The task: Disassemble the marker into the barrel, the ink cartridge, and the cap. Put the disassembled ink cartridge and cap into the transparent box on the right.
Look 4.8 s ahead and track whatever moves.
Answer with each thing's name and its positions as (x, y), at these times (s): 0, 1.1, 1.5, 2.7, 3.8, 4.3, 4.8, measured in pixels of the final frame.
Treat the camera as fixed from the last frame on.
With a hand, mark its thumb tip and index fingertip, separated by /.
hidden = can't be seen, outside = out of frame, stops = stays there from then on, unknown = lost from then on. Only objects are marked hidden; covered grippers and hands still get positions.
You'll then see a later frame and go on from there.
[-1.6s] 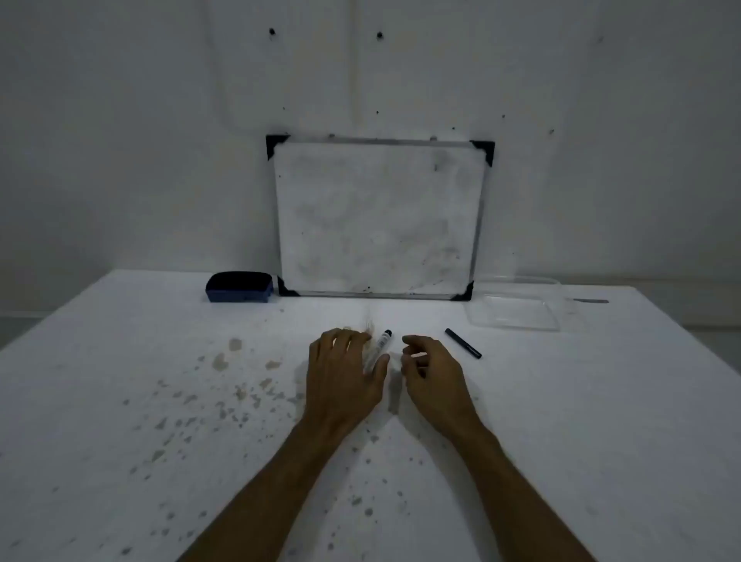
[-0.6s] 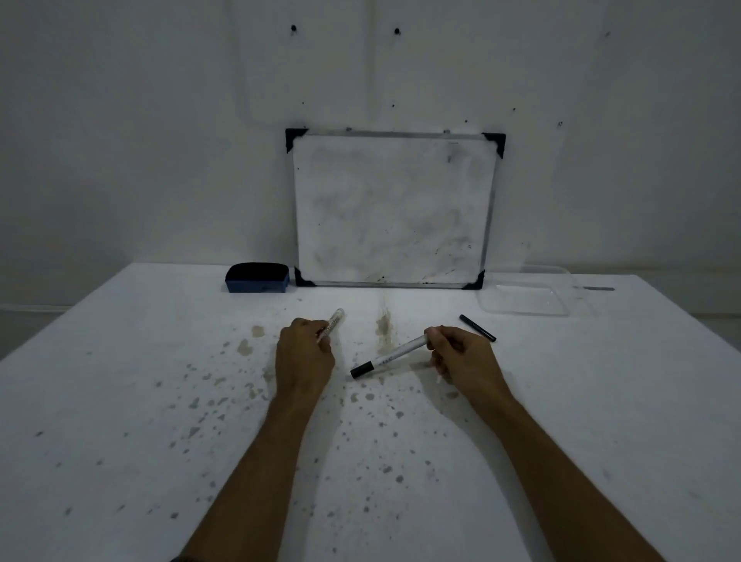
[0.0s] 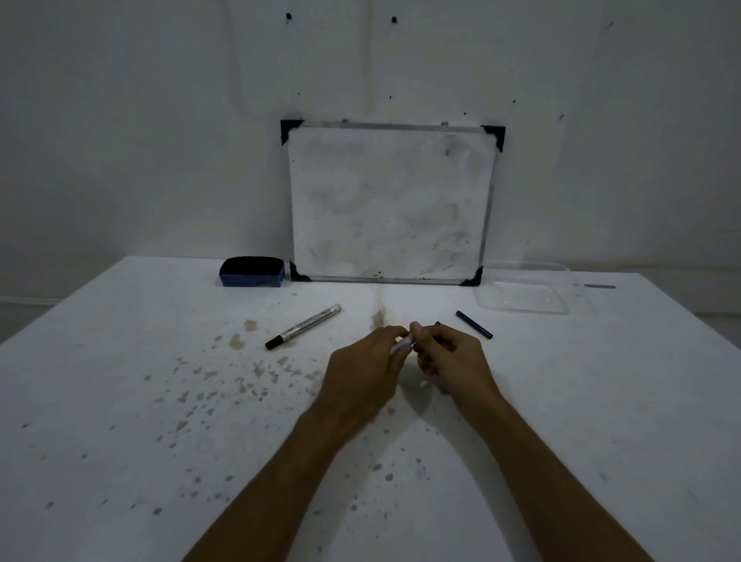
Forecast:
white marker with black print and black cap: (398, 348) (384, 352) (416, 324) (457, 310) (393, 365) stops
black ink cartridge: hidden (373, 313) hidden (390, 339) (380, 319) (423, 340) (537, 272)
left hand: (412, 346)/(406, 329) (368, 310)/(374, 308) (379, 322)/(382, 326) (383, 342)/(395, 345) (369, 318)/(376, 310) (403, 321)/(399, 304) (476, 325)/(447, 306)
right hand: (416, 323)/(410, 339) (418, 329)/(409, 326) (426, 319)/(418, 318) (454, 302)/(437, 310) (399, 329)/(410, 311) (441, 342)/(442, 337) (556, 273)/(556, 271)

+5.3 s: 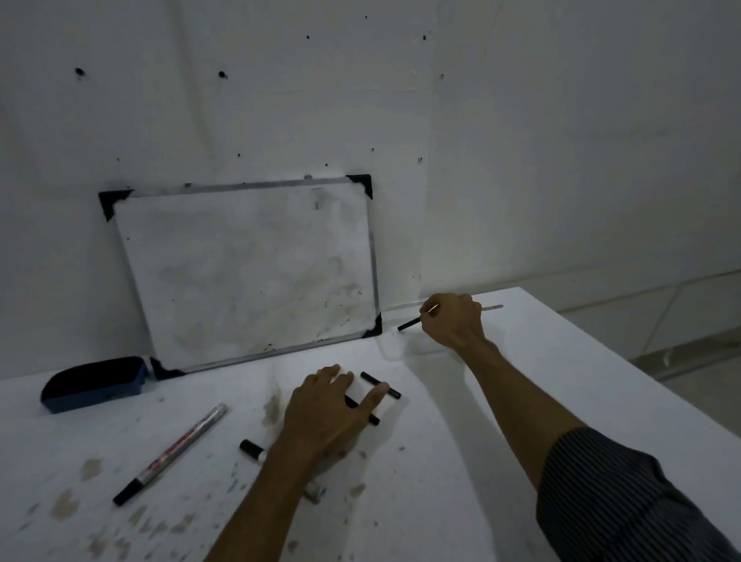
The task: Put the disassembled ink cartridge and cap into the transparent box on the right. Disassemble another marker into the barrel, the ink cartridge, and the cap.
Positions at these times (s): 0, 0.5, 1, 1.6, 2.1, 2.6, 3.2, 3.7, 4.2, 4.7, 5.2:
white marker with black print and black cap: (279, 470) (279, 470) (288, 483) (278, 460) (253, 490) (267, 486) (238, 476) (255, 481) (272, 478) (268, 484) (260, 480)
small black marker end plug: (278, 489) (278, 489) (278, 489) (278, 489) (278, 489) (278, 489) (278, 489) (303, 438) (300, 449) (296, 457) (290, 445)
black ink cartridge: (362, 411) (362, 411) (362, 411) (329, 402) (317, 420) (324, 419) hidden hidden hidden hidden hidden
left hand: (381, 387)/(351, 369) (330, 397)/(332, 382) (279, 474)/(287, 454) (287, 453)/(286, 434) (269, 449)/(287, 454) (282, 457)/(295, 443) (250, 441)/(267, 455) (269, 448)/(283, 440) (282, 456)/(296, 442) (279, 460)/(296, 454) (277, 452)/(293, 453)
right hand: (427, 316)/(422, 315) (380, 392)/(378, 379) (361, 427)/(375, 399) (347, 416)/(344, 414) (336, 409)/(328, 406) (341, 408)/(339, 398) (303, 454)/(302, 427) (327, 417)/(322, 406) (323, 428)/(315, 410) (312, 439)/(303, 425) (306, 437)/(299, 415)

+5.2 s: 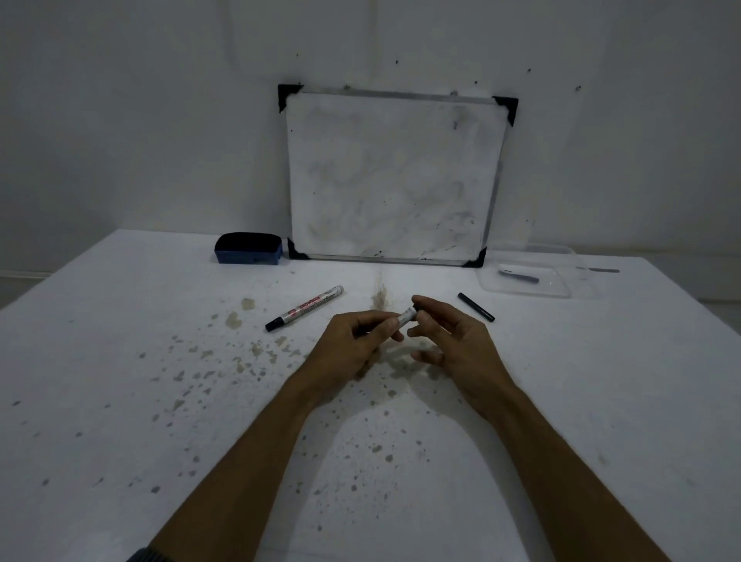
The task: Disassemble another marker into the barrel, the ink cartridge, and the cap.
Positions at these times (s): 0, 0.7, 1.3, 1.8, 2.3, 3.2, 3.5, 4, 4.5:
white marker with black print and black cap: (382, 333) (384, 323) (363, 308) (375, 305) stops
white marker with red label and black cap: (304, 308) (304, 308) (310, 308) (387, 316) (391, 329) (399, 335) (394, 339) (379, 330) (409, 347)
small black marker end plug: (416, 308) (403, 276) (357, 283) stops
small white marker end plug: (339, 290) (340, 290) (341, 291) (419, 299) (418, 323) (417, 327) (421, 330) (439, 315) (419, 337)
left hand: (394, 320)/(404, 326) (351, 301)/(353, 304) (312, 307)/(306, 297) (378, 318)/(379, 314) (408, 324)/(404, 316) (413, 329)/(411, 319) (420, 334)/(415, 323) (394, 314)/(405, 321) (385, 297)/(394, 299)
right hand: (421, 313)/(413, 300) (395, 293)/(393, 303) (359, 295)/(373, 304) (429, 280)/(415, 294) (427, 307)/(413, 319) (426, 317)/(419, 325) (426, 312)/(422, 328) (449, 311)/(442, 306) (422, 341)/(422, 328)

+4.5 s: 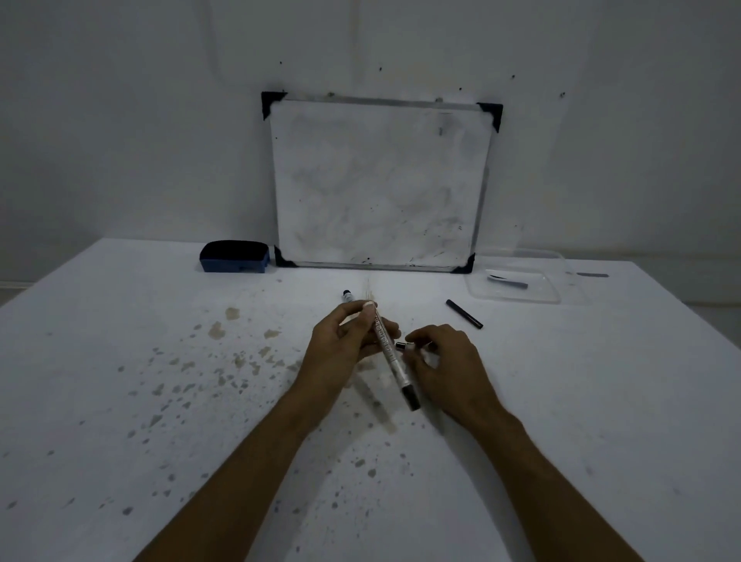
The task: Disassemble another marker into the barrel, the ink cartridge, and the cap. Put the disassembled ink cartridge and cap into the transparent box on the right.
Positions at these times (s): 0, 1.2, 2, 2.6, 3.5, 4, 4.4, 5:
white marker with red label and black cap: (394, 357) (429, 315) (454, 314) (430, 327) (415, 374) stops
small white marker end plug: (405, 346) hidden hidden (424, 349) stops
black ink cartridge: hidden (380, 358) (399, 352) (342, 310) (395, 351) (494, 294) (530, 251) (557, 282)
left hand: (368, 306)/(379, 308) (388, 337)/(414, 339) (394, 345)/(411, 361) (341, 308)/(360, 311) (405, 347)/(411, 330) (450, 306)/(437, 282) (461, 332)/(429, 295) (461, 305)/(433, 293)
right hand: (408, 351)/(409, 337) (424, 312)/(415, 317) (458, 303)/(443, 306) (426, 330)/(432, 324) (419, 340)/(416, 336) (509, 299)/(508, 293) (534, 261)/(534, 259) (510, 290)/(506, 285)

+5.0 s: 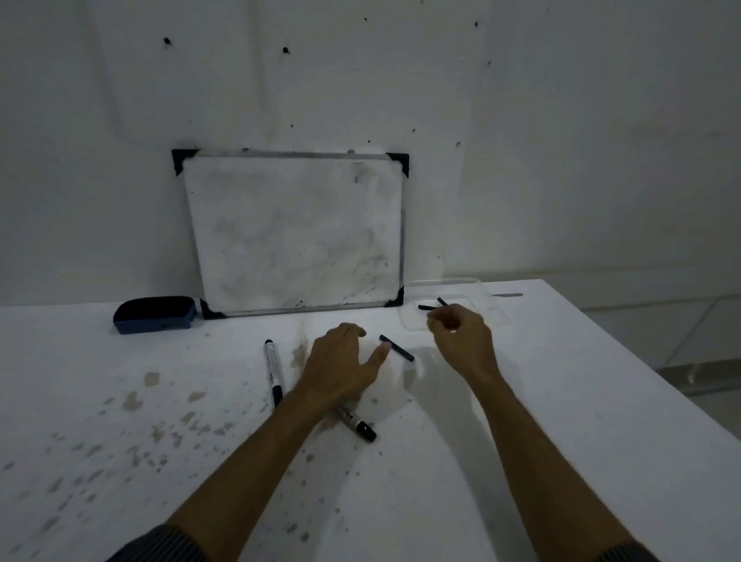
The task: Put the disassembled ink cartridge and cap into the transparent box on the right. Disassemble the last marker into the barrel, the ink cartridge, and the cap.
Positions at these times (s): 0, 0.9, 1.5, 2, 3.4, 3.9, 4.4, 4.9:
white marker with red label and black cap: (348, 417) (341, 405) (318, 369) (307, 374) (314, 392) (304, 387) (315, 394) (318, 394)
small white marker end plug: (346, 399) (346, 399) (346, 399) (346, 399) (346, 399) (349, 376) (352, 356) (341, 366)
black ink cartridge: (397, 348) (385, 340) (371, 322) (356, 327) (348, 355) hidden hidden hidden
left hand: (388, 343)/(363, 332) (348, 392)/(324, 416) (314, 373)/(322, 367) (310, 364)/(323, 358) (317, 383)/(331, 372) (309, 378)/(322, 367) (323, 385)/(334, 368) (322, 386)/(333, 366)
right hand: (432, 322)/(429, 318) (398, 349)/(399, 350) (384, 335)/(383, 329) (373, 332)/(364, 337) (357, 348)/(355, 334) (367, 370)/(387, 368) (365, 356)/(357, 346) (352, 361)/(347, 349)

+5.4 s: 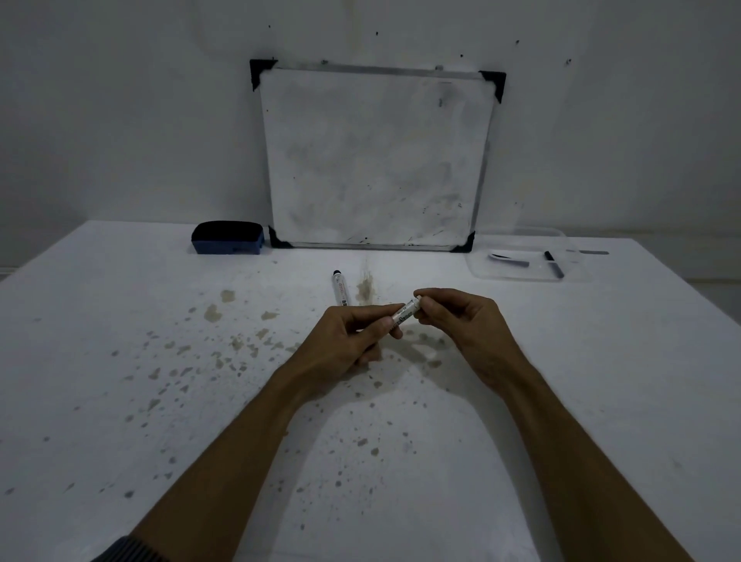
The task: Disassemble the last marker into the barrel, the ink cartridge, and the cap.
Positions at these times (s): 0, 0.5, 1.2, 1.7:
white marker with red label and black cap: (384, 328) (386, 329) (401, 314) (369, 301)
small white marker end plug: (417, 300) (415, 302) (393, 260) (353, 271)
left hand: (389, 318)/(403, 305) (389, 319)/(402, 305) (334, 291)/(336, 291) (317, 313)/(312, 299)
right hand: (426, 298)/(417, 288) (424, 302)/(414, 291) (396, 286)/(388, 297) (351, 284)/(368, 294)

